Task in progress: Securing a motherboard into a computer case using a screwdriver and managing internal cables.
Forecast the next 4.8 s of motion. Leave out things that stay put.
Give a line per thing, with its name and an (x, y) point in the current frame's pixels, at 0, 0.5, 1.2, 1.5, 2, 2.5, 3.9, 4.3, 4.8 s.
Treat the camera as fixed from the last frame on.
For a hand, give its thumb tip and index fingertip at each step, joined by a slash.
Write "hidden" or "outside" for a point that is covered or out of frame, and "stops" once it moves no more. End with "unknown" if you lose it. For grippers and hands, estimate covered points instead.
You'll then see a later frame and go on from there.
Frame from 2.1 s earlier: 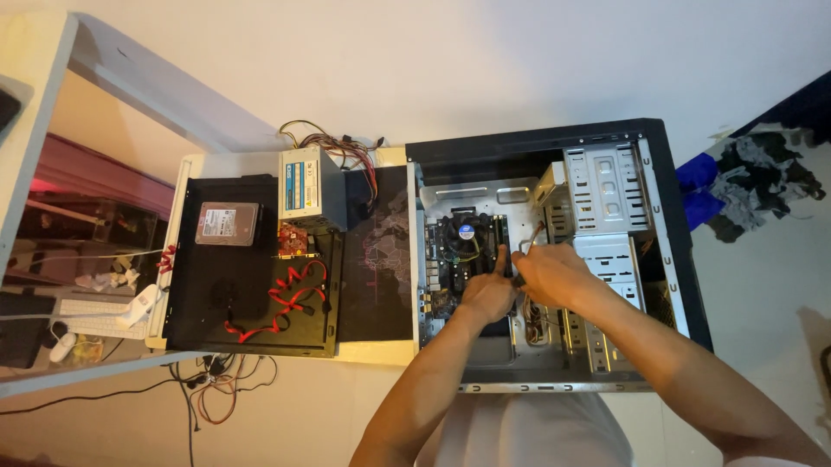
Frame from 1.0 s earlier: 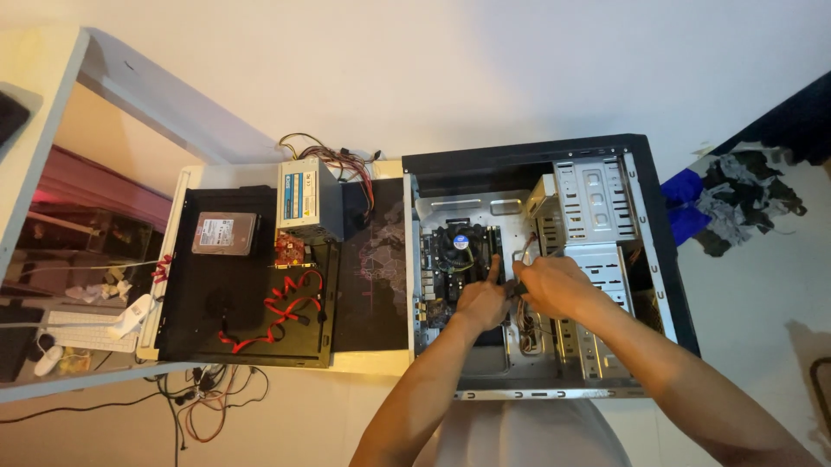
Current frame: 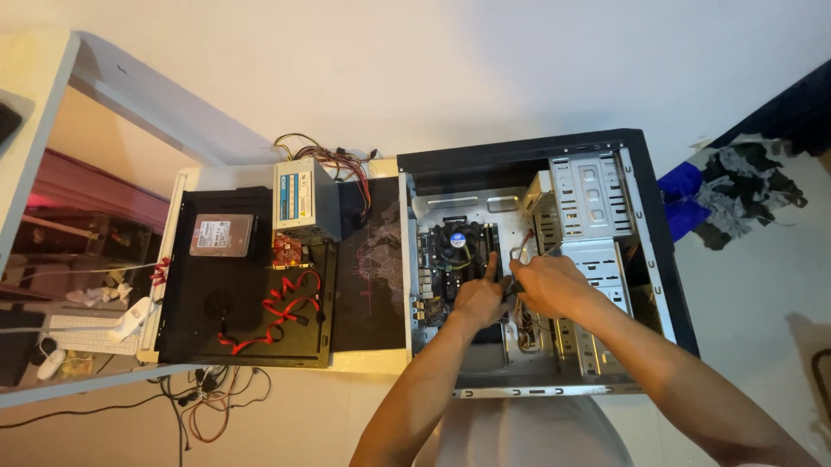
left hand: (508, 309)/(510, 281) (501, 302)/(502, 293) (506, 306)/(505, 288) (512, 302)/(496, 274) (508, 304)/(502, 282) (501, 302)/(498, 291) (492, 299)/(492, 281) (496, 299)/(492, 263) (497, 296)/(491, 257)
right hand: (522, 296)/(529, 284) (524, 298)/(522, 275) (527, 296)/(515, 269) (520, 296)/(511, 271) (517, 296)/(515, 274) (516, 295)/(517, 278) (508, 293)/(521, 278) (507, 293)/(526, 293) (507, 299)/(522, 295)

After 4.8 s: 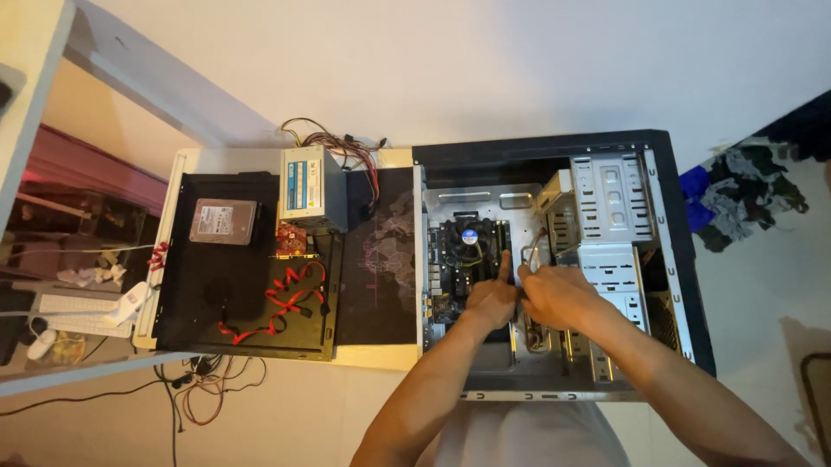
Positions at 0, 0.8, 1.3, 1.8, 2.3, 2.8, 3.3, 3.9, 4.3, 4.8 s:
black-handled screwdriver: (522, 293) (544, 206) (525, 203) (527, 204) (528, 202) (527, 202) (531, 202) (514, 206) (518, 205) (522, 208)
left hand: (511, 298)/(506, 257) (522, 304)/(517, 271) (520, 300)/(514, 269) (521, 298)/(515, 268) (522, 299)/(516, 268) (521, 299)/(516, 268) (521, 299)/(515, 268) (525, 300)/(519, 270) stops
right hand: (523, 302)/(537, 298) (542, 212)/(549, 200) (524, 213)/(530, 199) (525, 212)/(534, 200) (524, 212)/(534, 200) (524, 212)/(531, 200) (527, 210)/(534, 199) (512, 204)/(523, 198) (516, 197)/(530, 188) (517, 208)/(533, 196)

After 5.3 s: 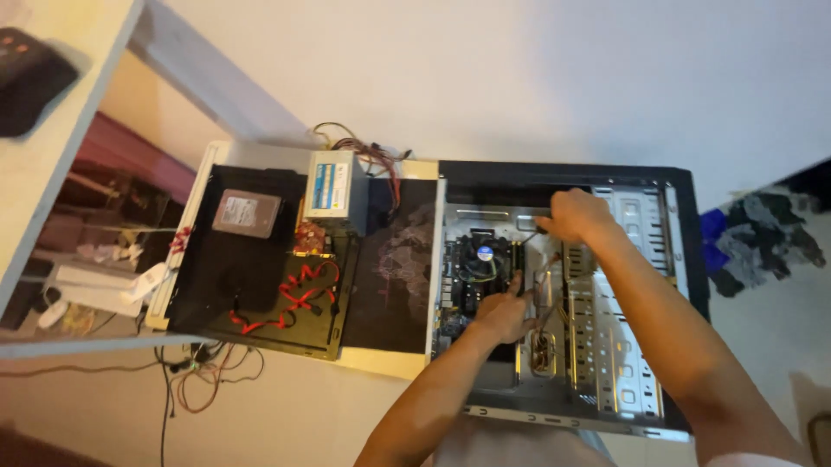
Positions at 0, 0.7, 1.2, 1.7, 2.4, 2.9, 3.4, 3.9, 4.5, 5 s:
black-handled screwdriver: (540, 230) (627, 277) (649, 288) (669, 299) (664, 307) (650, 306) (648, 306) (652, 310) (658, 310) (662, 312)
left hand: (537, 326)/(533, 295) (290, 297)/(274, 282) (279, 319)/(261, 315) (270, 302)/(251, 300) (262, 289)/(239, 290) (257, 307)/(250, 305) (250, 301)/(247, 296) (338, 277)/(342, 277) (419, 333)/(417, 308) (385, 350)/(384, 340)
right hand: (537, 222)/(561, 223) (651, 279)/(656, 289) unknown

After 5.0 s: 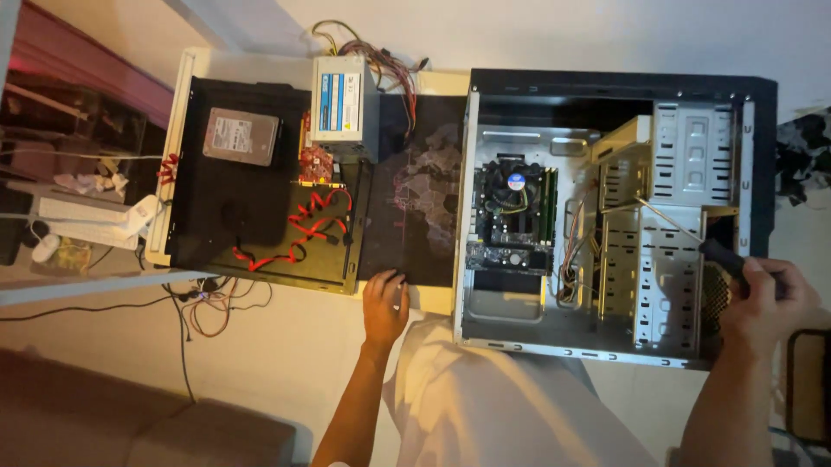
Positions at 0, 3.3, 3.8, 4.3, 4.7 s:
left hand: (404, 285)/(403, 276) (268, 266)/(256, 260) (264, 250)/(264, 254) (261, 232)/(254, 232) (248, 221)/(251, 224)

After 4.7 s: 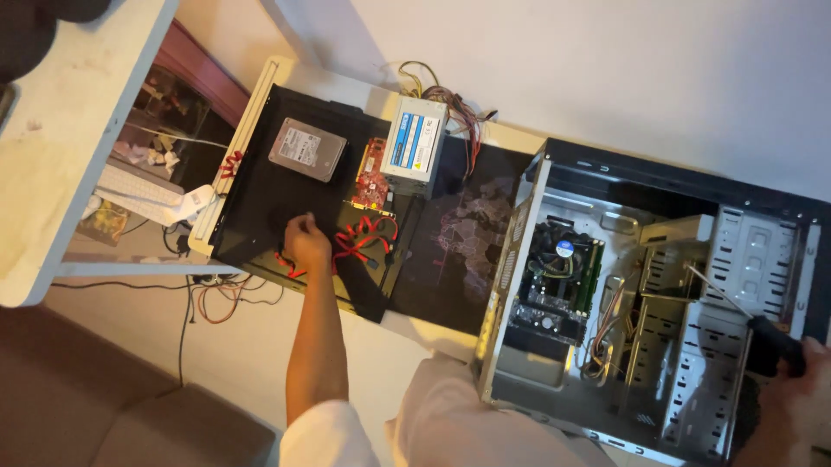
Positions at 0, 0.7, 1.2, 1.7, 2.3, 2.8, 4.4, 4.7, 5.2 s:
black-handled screwdriver: (753, 319) (743, 323) (740, 317) (740, 318) (741, 311) (744, 315) hidden (746, 318) (646, 376)
black case side panel: (314, 202) (314, 202) (314, 202) (316, 209) (348, 217) (368, 238) stops
left hand: (305, 215)/(305, 218) (404, 257)/(412, 266) (347, 242)/(347, 241) (371, 269)/(359, 258) (435, 303)/(411, 277) (413, 303)/(410, 307) (314, 293)/(308, 290) (307, 286)/(306, 286) (502, 321)/(500, 312)
right hand: (789, 353)/(810, 338) (804, 344)/(799, 351) (772, 356)/(790, 330) (767, 361)/(788, 332) (801, 339)/(790, 332) (770, 355)/(803, 333) unknown

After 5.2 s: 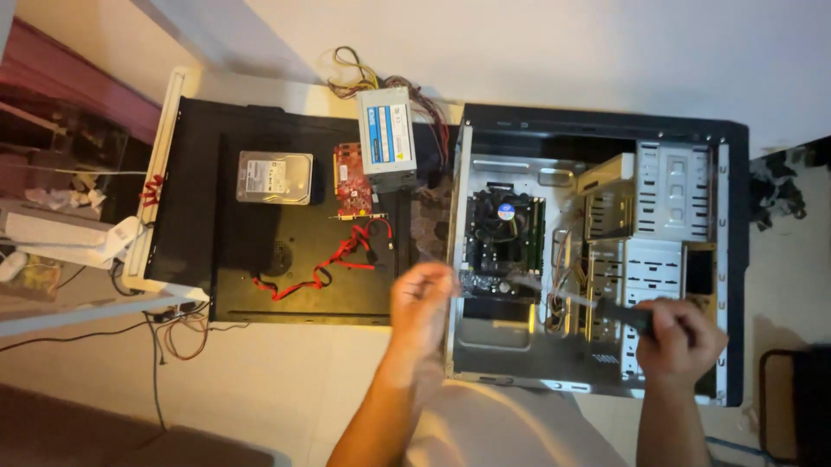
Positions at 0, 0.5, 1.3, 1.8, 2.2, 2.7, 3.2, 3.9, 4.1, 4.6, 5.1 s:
black-handled screwdriver: (600, 307) (592, 325) (567, 320) (551, 297) (543, 287) (540, 283) (546, 292) (613, 314) (604, 316) stops
small screw: (457, 287) (496, 299) (470, 298) (468, 273) (472, 258) (472, 253) (482, 261) (534, 282) hidden hidden hidden
left hand: (450, 281)/(448, 273) (477, 291)/(483, 288) (464, 297)/(473, 295) (460, 274)/(466, 270) (466, 254)/(470, 250) (468, 255)/(472, 247) (479, 261)/(485, 252) (525, 272)/(527, 249) (518, 294)/(544, 275) (608, 278)/(576, 295) (605, 278)/(583, 304)
right hand: (664, 310)/(648, 302) (655, 325)/(638, 316) (623, 313)/(611, 320) (593, 289)/(579, 304) (578, 302)/(576, 290) (575, 292)/(573, 287) (590, 294)/(581, 297) (652, 325)/(658, 320) (619, 324)/(634, 320) (589, 318)/(610, 317) (585, 314)/(606, 313)

